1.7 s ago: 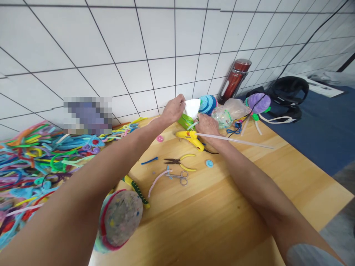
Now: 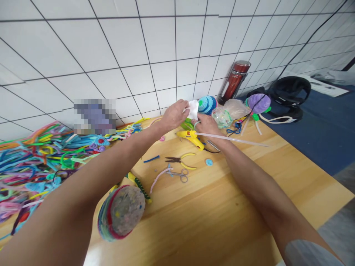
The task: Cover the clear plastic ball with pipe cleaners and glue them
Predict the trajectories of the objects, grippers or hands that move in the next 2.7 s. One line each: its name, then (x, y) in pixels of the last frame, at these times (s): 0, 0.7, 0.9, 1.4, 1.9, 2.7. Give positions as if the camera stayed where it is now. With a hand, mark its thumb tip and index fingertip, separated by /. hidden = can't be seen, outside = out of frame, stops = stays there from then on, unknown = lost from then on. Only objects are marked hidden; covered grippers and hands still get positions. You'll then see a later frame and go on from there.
white paper tissue: (192, 110) (185, 79) (172, 73) (178, 132) (175, 132) (158, 120)
green tissue pack: (188, 124) (184, 119) (185, 119) (191, 116) (191, 119) (194, 116)
left hand: (186, 110)/(187, 110) (157, 57)/(162, 54) (150, 60)/(157, 59) (187, 124)/(189, 125) (184, 125)/(190, 122) (187, 124)/(192, 117)
right hand: (194, 120)/(192, 121) (196, 122)/(196, 122) (196, 123)/(196, 120) (203, 121)/(197, 114) (202, 119)/(199, 119) (204, 107)/(203, 110)

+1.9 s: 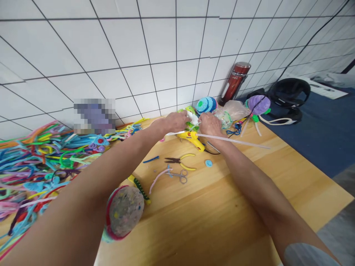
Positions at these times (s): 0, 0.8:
white paper tissue: (175, 132) (158, 120)
right hand: (202, 120)/(199, 120) (204, 108)/(203, 111)

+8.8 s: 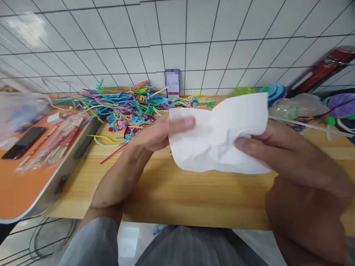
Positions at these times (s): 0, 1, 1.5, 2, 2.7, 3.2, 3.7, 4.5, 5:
white paper tissue: (219, 137) (226, 193) (266, 93) (276, 67) hidden hidden hidden hidden hidden
right hand: (230, 142)/(237, 149) (213, 169)/(202, 158) unknown

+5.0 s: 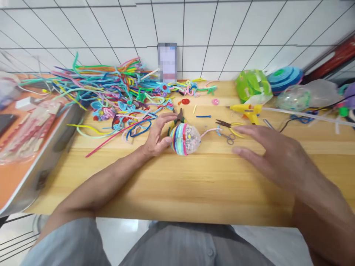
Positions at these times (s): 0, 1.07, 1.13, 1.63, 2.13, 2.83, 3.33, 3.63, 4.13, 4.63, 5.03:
left hand: (172, 140)/(179, 120) (189, 147)/(188, 126) (188, 146)/(188, 125) unknown

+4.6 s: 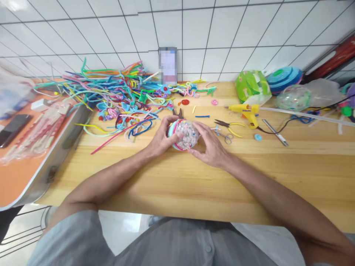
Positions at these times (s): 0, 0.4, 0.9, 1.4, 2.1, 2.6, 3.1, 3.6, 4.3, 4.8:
clear plastic ball partly wrapped in pipe cleaners: (184, 135) (181, 135) (188, 127) (180, 128) (179, 128) (179, 127) (181, 128) (188, 126) (186, 122) (186, 122)
left hand: (183, 135)/(179, 119) (180, 134)/(180, 118) (184, 146)/(179, 115) (169, 125)/(177, 115) (170, 124)/(170, 113) (179, 140)/(171, 117) unknown
right hand: (188, 149)/(191, 122) (188, 147)/(191, 121) (190, 141)/(199, 115) (188, 141)/(194, 120) (188, 139)/(194, 118) (191, 139)/(192, 122) (196, 138)/(194, 129) (200, 134)/(200, 119) (189, 136)/(198, 115) (188, 135)/(196, 114)

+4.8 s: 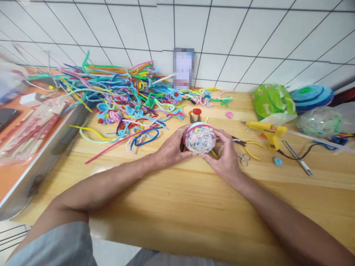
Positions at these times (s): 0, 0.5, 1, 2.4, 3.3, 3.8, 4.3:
left hand: (199, 158)/(195, 125) (199, 157)/(194, 123) (200, 157)/(199, 124) (193, 148)/(192, 122) (230, 232)/(216, 198) (175, 158)/(165, 167) (134, 89)/(137, 95)

